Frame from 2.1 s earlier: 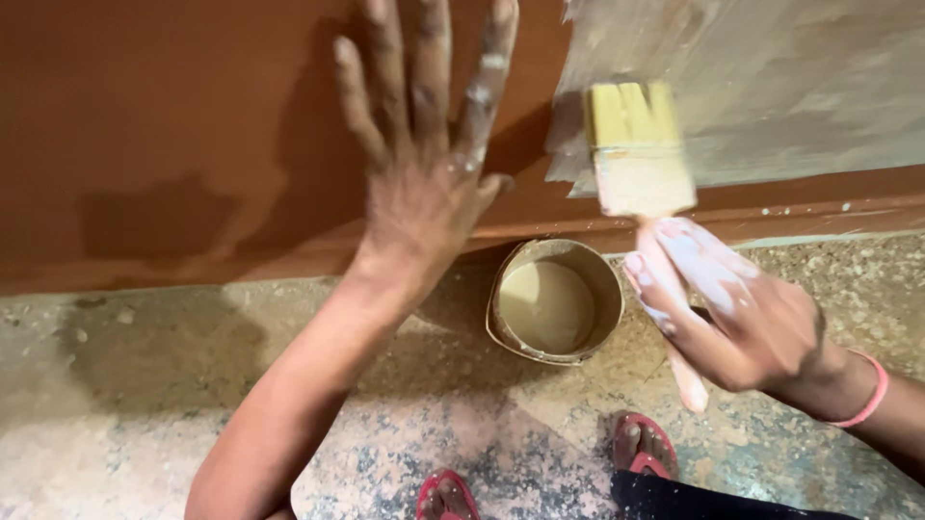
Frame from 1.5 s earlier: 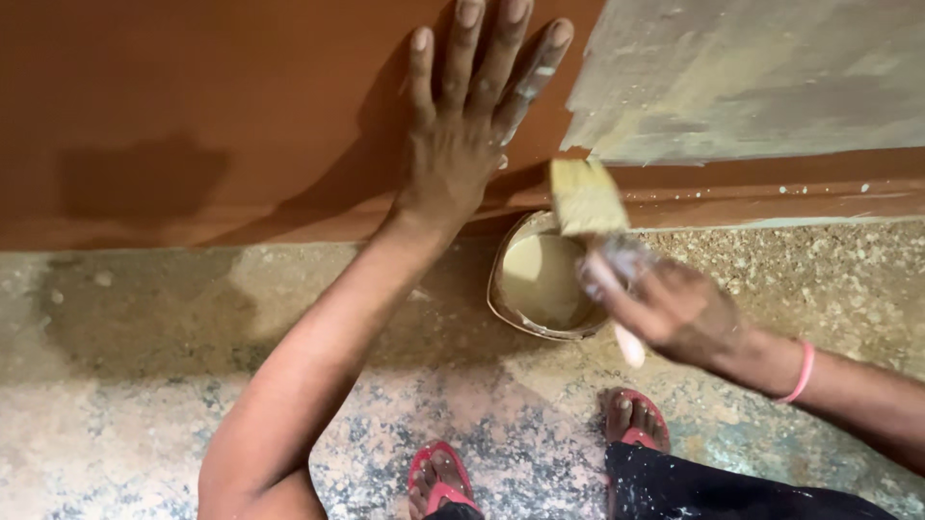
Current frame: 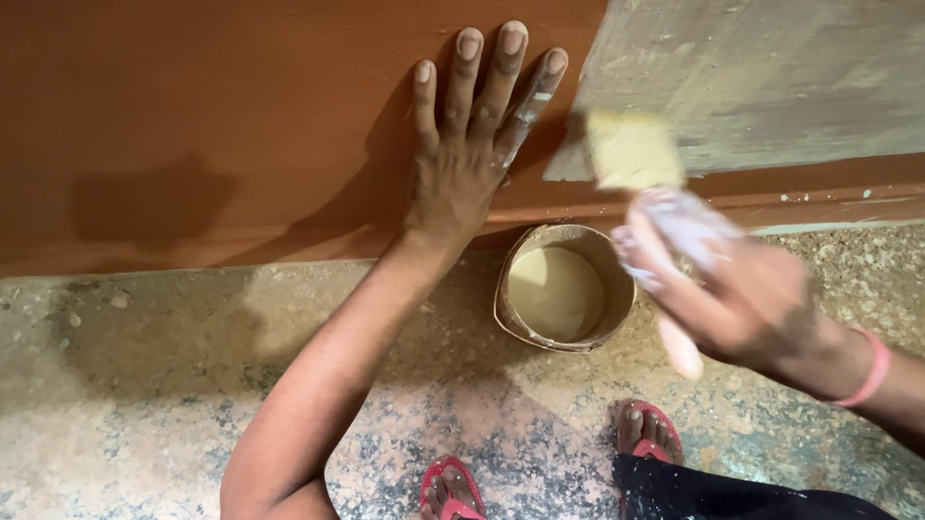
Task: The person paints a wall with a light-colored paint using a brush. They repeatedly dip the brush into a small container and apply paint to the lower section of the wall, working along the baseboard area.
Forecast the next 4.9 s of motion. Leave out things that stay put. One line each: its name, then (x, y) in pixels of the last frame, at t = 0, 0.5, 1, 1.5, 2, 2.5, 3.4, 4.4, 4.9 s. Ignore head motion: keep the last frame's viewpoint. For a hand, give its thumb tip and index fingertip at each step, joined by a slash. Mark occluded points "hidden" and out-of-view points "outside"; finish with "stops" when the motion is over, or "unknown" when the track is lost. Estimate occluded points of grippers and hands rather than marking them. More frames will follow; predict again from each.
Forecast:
wide paintbrush with yellow bristles: (640, 185) (581, 243) (702, 190) (702, 174) (633, 237) (854, 131) (661, 207) (588, 242) (574, 236)
left hand: (483, 121)/(538, 84) (491, 131)/(536, 79) (487, 127)/(538, 81) (484, 126)/(536, 83) (490, 137)/(538, 81) (516, 166)/(544, 77) (513, 156)/(542, 81) (486, 139)/(538, 85) (488, 126)/(536, 89)
right hand: (637, 249)/(636, 221) (596, 284)/(580, 271) (698, 271)/(688, 249) (702, 263)/(700, 238) (651, 284)/(634, 272) (765, 230)/(775, 208) (668, 273)/(658, 256) (610, 288)/(588, 277) (592, 290)/(576, 276)

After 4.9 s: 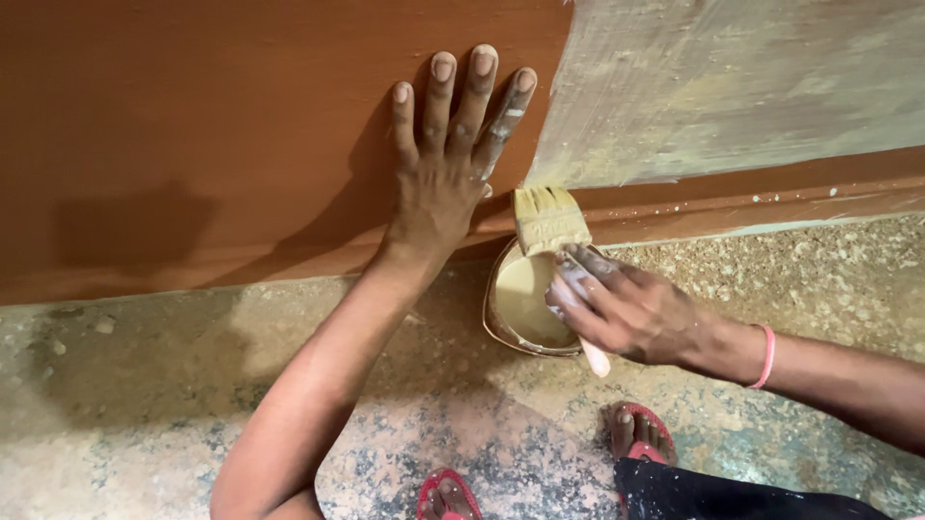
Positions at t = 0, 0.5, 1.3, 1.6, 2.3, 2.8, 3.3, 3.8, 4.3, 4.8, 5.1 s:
wide paintbrush with yellow bristles: (556, 243) (564, 223) (557, 223) (573, 203) (742, 91) (604, 189) (725, 128) (778, 62) outside (787, 42) (724, 93)
left hand: (466, 136)/(511, 100) (482, 138)/(513, 95) (453, 115)/(502, 81) (454, 120)/(503, 82) (457, 124)/(509, 82) (457, 119)/(511, 84) (464, 122)/(507, 88) (475, 133)/(515, 89) (468, 127)/(516, 90) (460, 136)/(516, 89) (464, 129)/(514, 90)
right hand: (577, 297)/(560, 283) (581, 270)/(561, 259) (585, 272)/(560, 259) (589, 263)/(570, 244) (672, 226)/(658, 213) (604, 263)/(594, 251) (662, 277)/(656, 256) (614, 276)/(616, 248) (728, 178)/(778, 127) (689, 205)/(745, 153) (681, 246)/(731, 199)

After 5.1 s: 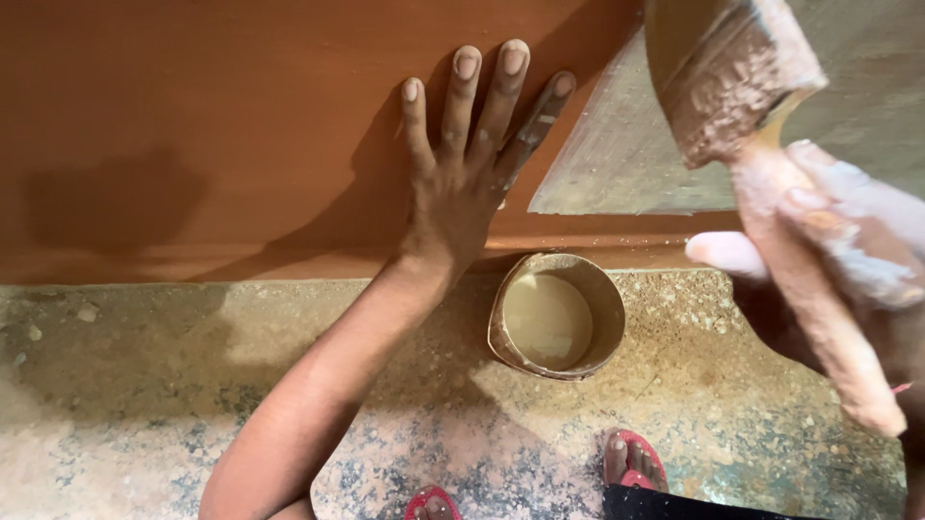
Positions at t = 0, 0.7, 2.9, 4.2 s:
wide paintbrush with yellow bristles: (749, 123) (622, 201) hidden (520, 284)
left hand: (485, 140)/(544, 106) (478, 143)/(541, 107) (520, 195)/(404, 152) (439, 194)/(298, 162)
right hand: (697, 267)/(753, 224) (601, 289)/(643, 256) unknown

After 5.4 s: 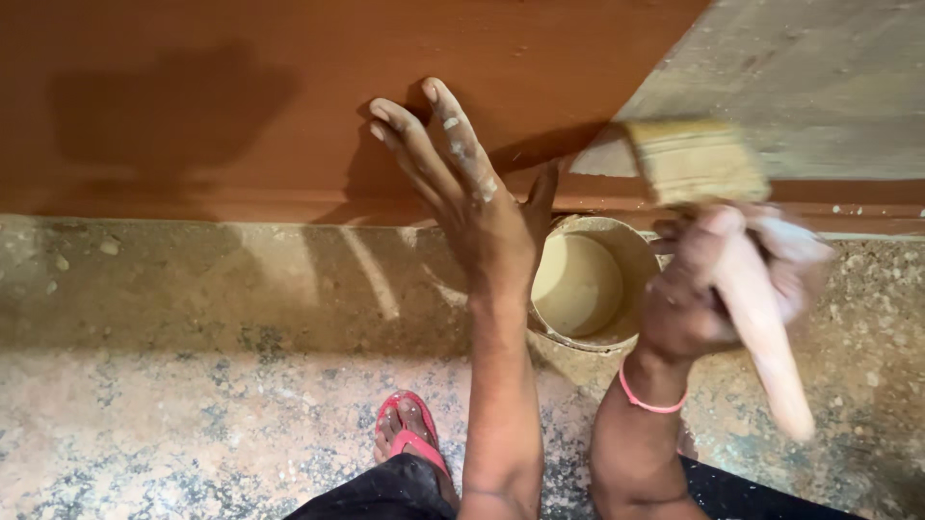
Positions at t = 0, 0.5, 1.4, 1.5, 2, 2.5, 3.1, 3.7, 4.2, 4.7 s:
wide paintbrush with yellow bristles: (708, 195) (641, 230) (694, 201) (647, 220) (663, 233) (737, 253) (760, 246) (729, 259) (718, 249) (724, 245)
right hand: (727, 219)/(739, 224) (661, 257)/(678, 263) (707, 252)/(712, 245) (670, 256)/(666, 258) (695, 235)/(667, 259) (794, 259)/(773, 266) (821, 247)/(793, 247) (792, 273)/(755, 272) (750, 278)/(730, 266) (745, 280)/(730, 268)

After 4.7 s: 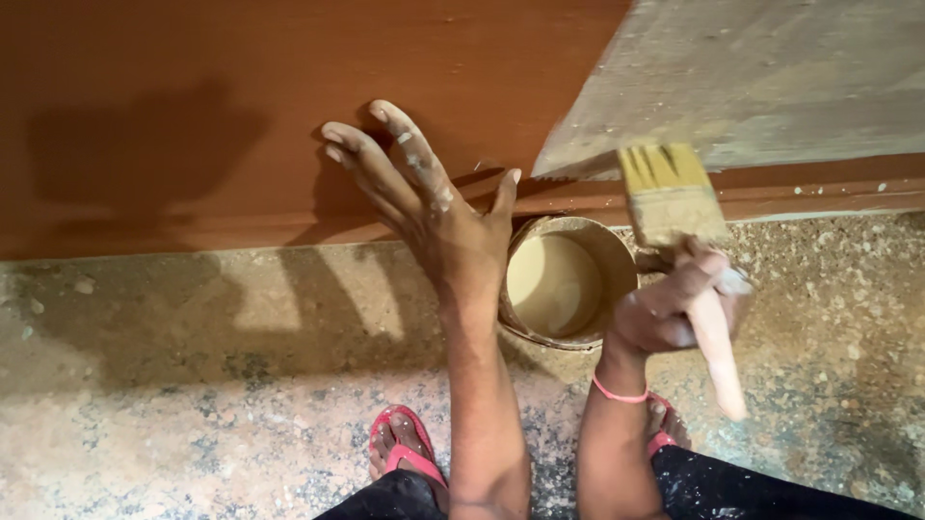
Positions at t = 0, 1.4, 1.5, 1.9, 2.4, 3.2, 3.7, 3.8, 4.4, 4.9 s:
wide paintbrush with yellow bristles: (681, 233) (624, 250) (596, 237) (656, 211) (600, 216) (728, 195) (644, 185) (614, 198) (744, 220) outside
left hand: (516, 169)/(377, 108) (513, 175)/(383, 113) (514, 176)/(383, 115) (518, 167)/(382, 110) (513, 171)/(389, 108) (519, 165)/(392, 120) (500, 168)/(417, 110) (497, 169)/(415, 111) (504, 167)/(435, 111) (509, 170)/(445, 116)
right hand: (703, 266)/(689, 255) (659, 265)/(642, 260) (631, 238)/(611, 255) (672, 259)/(687, 234) (637, 226)/(625, 250) (709, 255)/(774, 266) (633, 220)/(670, 231) (608, 228)/(635, 232) (739, 282)/(771, 266) (821, 83)/(838, 66)

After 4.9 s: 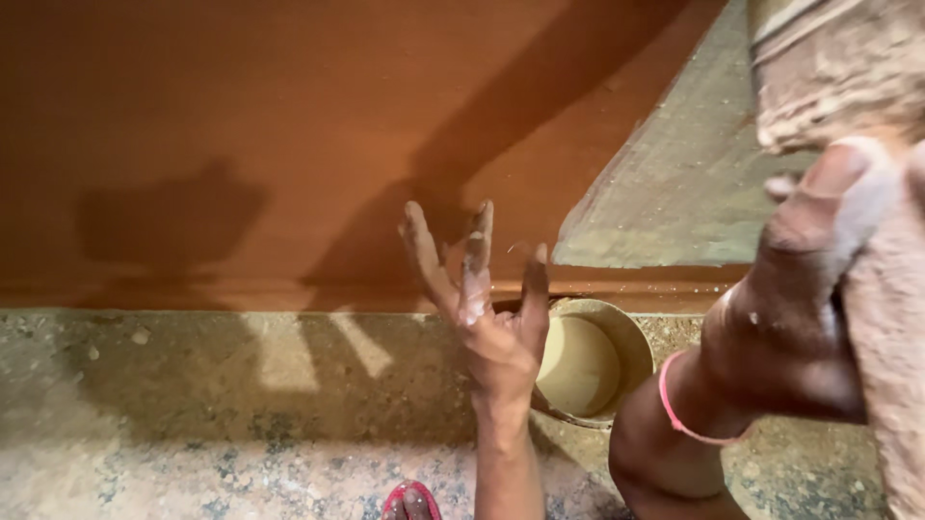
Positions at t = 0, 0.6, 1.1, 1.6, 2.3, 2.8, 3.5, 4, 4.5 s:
wide paintbrush with yellow bristles: (860, 94) (630, 250) outside (696, 221) (602, 291) (648, 320) (822, 153) outside (683, 245)
left hand: (541, 253)/(485, 211) (546, 248)/(481, 196) (553, 256)/(486, 202) (537, 253)/(467, 198) (551, 261)/(497, 200) (552, 268)/(493, 204) (560, 264)/(501, 206) (564, 267)/(506, 209) (550, 266)/(493, 199)
right hand: (821, 205)/(840, 186) (631, 296)/(659, 287) (711, 199)/(746, 183) (688, 261)/(719, 248) (597, 321)/(615, 314) (646, 356)/(659, 347) (738, 214)/(777, 197) (760, 163)/(812, 141) (671, 293)/(708, 291)

